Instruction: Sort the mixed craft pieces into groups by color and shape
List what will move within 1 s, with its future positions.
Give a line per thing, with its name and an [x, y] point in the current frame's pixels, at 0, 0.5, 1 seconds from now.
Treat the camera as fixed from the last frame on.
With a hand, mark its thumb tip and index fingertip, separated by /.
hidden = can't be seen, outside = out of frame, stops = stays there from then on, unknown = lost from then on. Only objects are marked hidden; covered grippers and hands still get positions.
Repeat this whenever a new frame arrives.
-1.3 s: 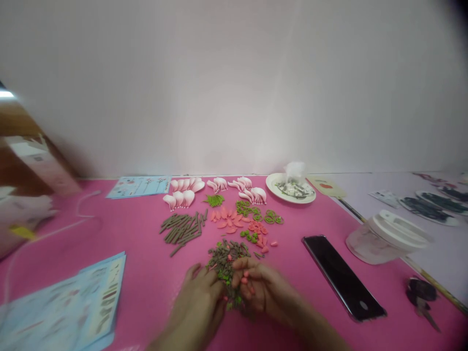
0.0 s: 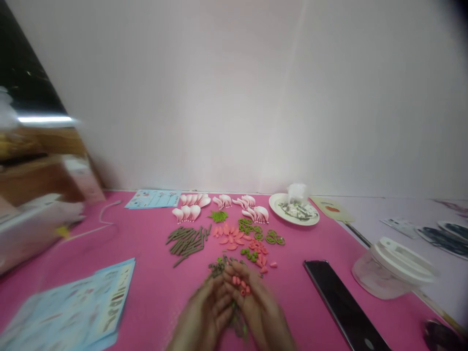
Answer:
handful of small coral-pink craft pieces: [241, 286] [223, 278] hidden
left hand: [215, 278]/[225, 279] [223, 262]/[224, 255] [224, 249]/[220, 249]
right hand: [248, 275]/[233, 269] [248, 294]/[231, 281] [252, 277]/[238, 280]

